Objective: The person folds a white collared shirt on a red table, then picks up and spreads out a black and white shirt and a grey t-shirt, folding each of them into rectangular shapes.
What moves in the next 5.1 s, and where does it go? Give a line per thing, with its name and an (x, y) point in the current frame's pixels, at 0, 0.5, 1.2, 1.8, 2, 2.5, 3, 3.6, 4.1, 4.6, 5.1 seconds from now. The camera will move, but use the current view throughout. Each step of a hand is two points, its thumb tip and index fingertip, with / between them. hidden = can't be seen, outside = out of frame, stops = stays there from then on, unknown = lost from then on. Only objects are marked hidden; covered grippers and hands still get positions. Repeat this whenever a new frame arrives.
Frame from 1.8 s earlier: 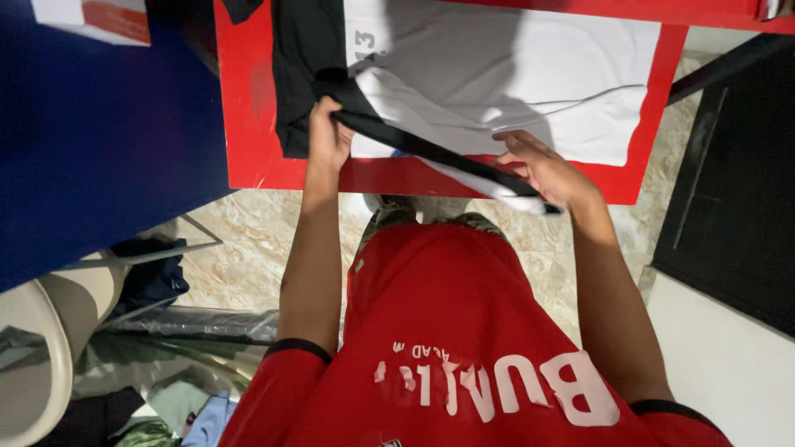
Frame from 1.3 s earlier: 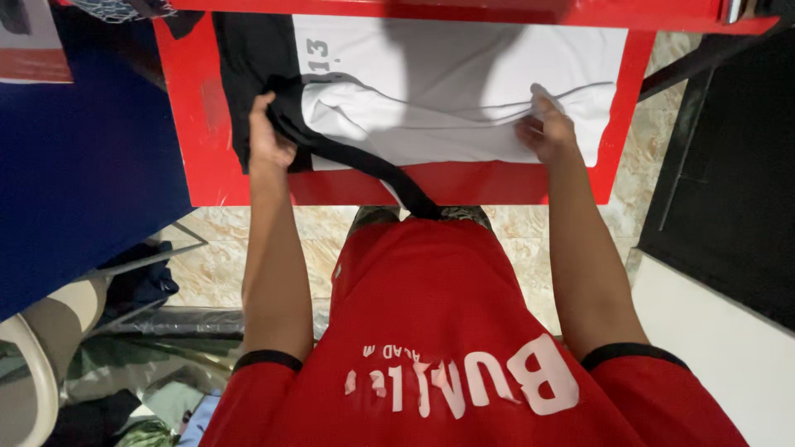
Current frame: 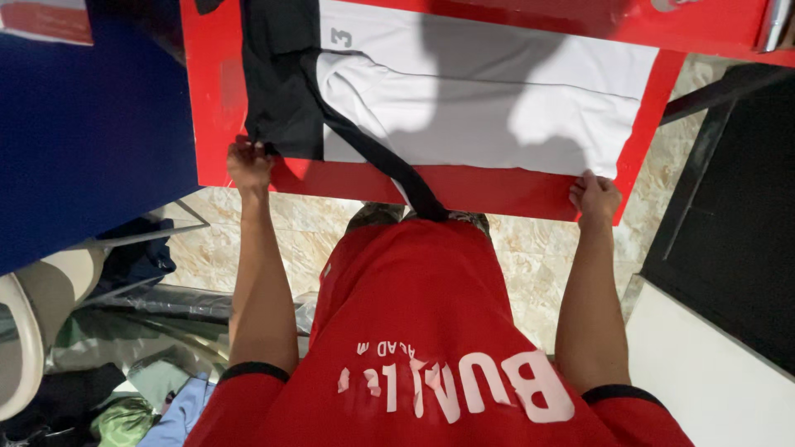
black and white long-sleeve shirt: (441, 93) (440, 97) (430, 108) (432, 103) (431, 105) (441, 104) (445, 97) (447, 95) (447, 97) (446, 92) (454, 90)
left hand: (261, 142)/(249, 143) (280, 131)/(268, 115) (272, 81)/(260, 91) (306, 94)/(291, 85) (289, 73)/(284, 85) (285, 87)/(269, 85) (338, 88)/(338, 71) (380, 71)/(376, 63) (435, 153)/(435, 128) (437, 139)/(425, 123) (326, 124)/(324, 131)
right hand: (589, 170)/(587, 176) (475, 222)/(481, 215) (466, 186)/(484, 185) (506, 234)/(501, 222) (565, 230)/(560, 221) (597, 183)/(620, 168) (589, 155)/(593, 144) (600, 155)/(603, 149) (599, 132)/(612, 117) (593, 144)/(594, 133) (643, 118)/(637, 95)

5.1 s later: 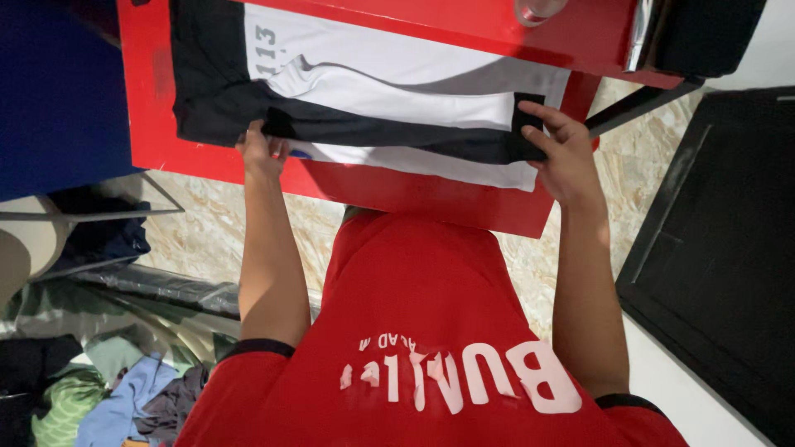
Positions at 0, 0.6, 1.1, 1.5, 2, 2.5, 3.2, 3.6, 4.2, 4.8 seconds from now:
left hand: (259, 118)/(261, 125) (263, 114)/(274, 115) (245, 134)/(252, 124) (232, 127)/(211, 124) (245, 136)/(231, 145) (270, 141)/(243, 140) (334, 146)/(302, 145) (360, 151)/(332, 149) (363, 160)/(333, 151) (296, 160)/(269, 139)
right hand: (524, 131)/(521, 108) (514, 144)/(514, 111) (527, 162)/(530, 125) (525, 171)/(535, 140) (484, 179)/(482, 150) (504, 172)/(501, 161) (524, 152)/(540, 144) (531, 133)/(541, 130) (515, 159)/(548, 117) (490, 174)/(504, 144)

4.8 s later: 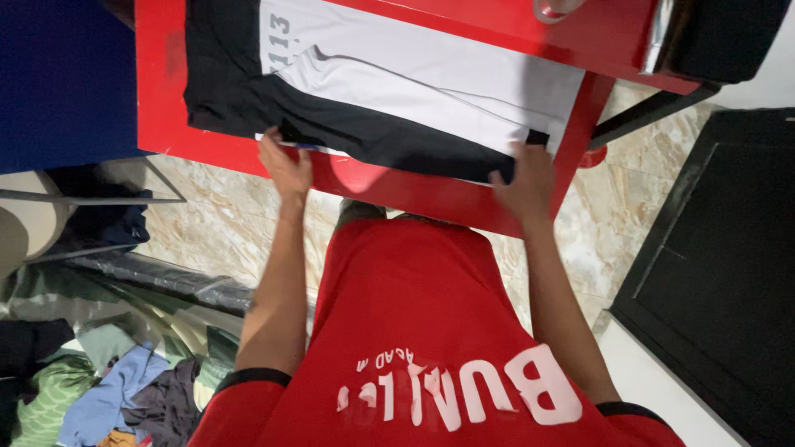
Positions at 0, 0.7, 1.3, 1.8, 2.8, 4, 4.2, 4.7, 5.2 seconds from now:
black and white long-sleeve shirt: (376, 89) (387, 92) (382, 95) (380, 87) (376, 92) (375, 105) (372, 113) (373, 109) (366, 126)
left hand: (302, 152)/(277, 129) (221, 125)/(222, 108) (291, 102)/(289, 79) (331, 61)/(330, 53) (320, 97)/(312, 77) (257, 164)/(260, 157) (248, 182)/(255, 176) (233, 53)/(217, 38) outside
right hand: (497, 174)/(513, 144) (449, 175)/(478, 145) (527, 144)/(548, 123) (551, 146)/(554, 137) (546, 160)/(570, 150) (464, 208)/(477, 176) (458, 222)/(472, 193) (529, 142)/(530, 138) (552, 44)/(560, 33)

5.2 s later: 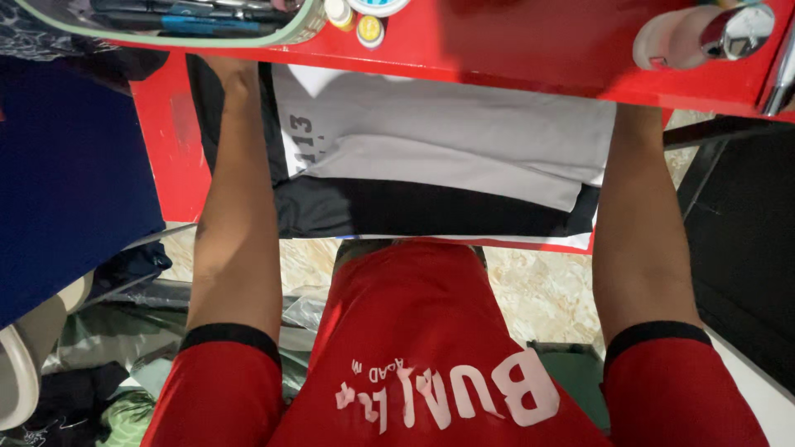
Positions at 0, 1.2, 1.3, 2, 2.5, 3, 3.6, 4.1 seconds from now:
black and white long-sleeve shirt: (404, 149) (399, 168) (397, 167) (408, 159) (405, 160) (377, 208) (397, 175) (405, 176)
left hand: (239, 10)/(222, 3) (179, 137)/(161, 128) (181, 146)/(163, 137) (225, 187)/(214, 174) (204, 152)/(213, 147) (330, 233)/(317, 202) (285, 144)/(282, 101) (276, 127)/(276, 99)
right hand: (612, 33)/(622, 18) (606, 161)/(605, 155) (609, 165)/(605, 157) (590, 192)/(585, 172) (411, 176)/(404, 164) (331, 176)/(330, 148) (457, 188)/(464, 187) (496, 200)/(506, 200)

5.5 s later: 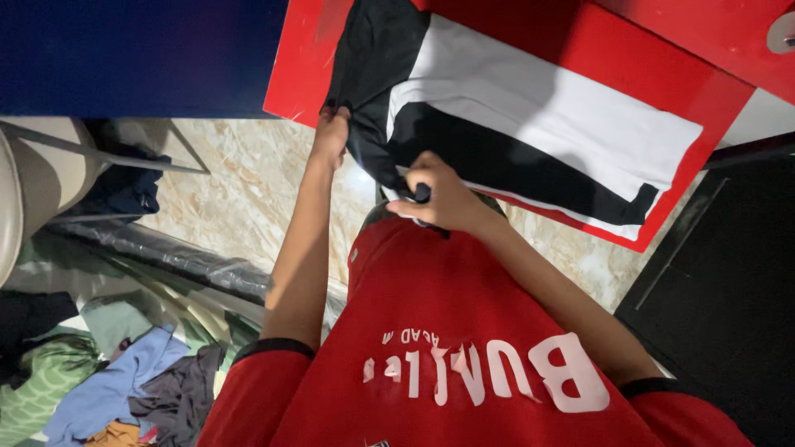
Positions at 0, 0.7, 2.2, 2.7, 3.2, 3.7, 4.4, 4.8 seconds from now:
black and white long-sleeve shirt: (503, 122) (500, 127) (490, 123) (492, 130) (519, 129) (522, 132) (529, 130) (523, 128)
left hand: (346, 111)/(344, 108) (340, 99)/(357, 97) (333, 196)/(340, 189) (373, 178)/(372, 164) (442, 119)/(441, 117) (446, 91)/(457, 69) (374, 35)/(374, 4) (381, 36)/outside
right hand: (394, 212)/(419, 197) (437, 205)/(419, 195) (405, 146)/(408, 139) (399, 235)/(397, 201) (489, 210)/(514, 183) (557, 226)/(573, 214) (621, 181)/(637, 164) (640, 167)/(638, 159)

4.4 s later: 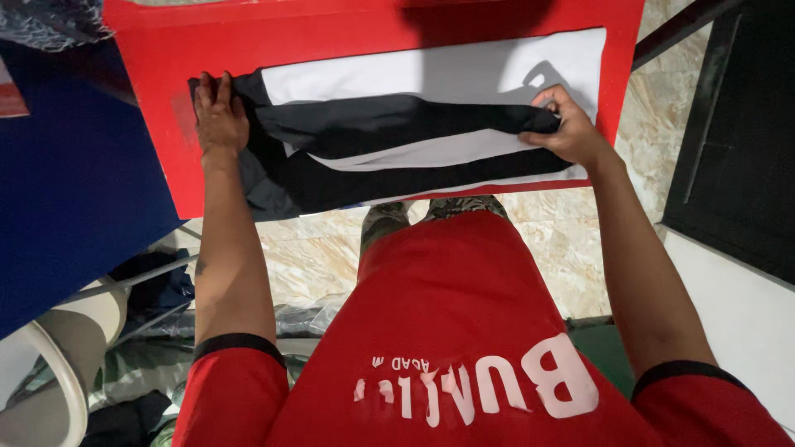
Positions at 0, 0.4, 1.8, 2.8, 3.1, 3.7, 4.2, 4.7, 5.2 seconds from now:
black and white long-sleeve shirt: (416, 122) (410, 122) (394, 125) (430, 123) (476, 114) (499, 119) (523, 133) (523, 145) (464, 131)
left hand: (238, 101)/(225, 74) (244, 100)/(219, 69) (456, 148)/(452, 117) (586, 199)/(585, 154) (587, 190)/(576, 149) (554, 166)/(545, 183) (596, 193)/(566, 203) (581, 217)/(574, 185) (432, 209)/(414, 207)
right hand: (524, 135)/(535, 110) (543, 108)/(541, 100) (574, 57)/(578, 53) (575, 31)/(578, 21) (563, 42)/(571, 0) (574, 69)/(565, 62) (633, 85)/(619, 71) (616, 61)/(607, 84) (455, 29)/(443, 22)

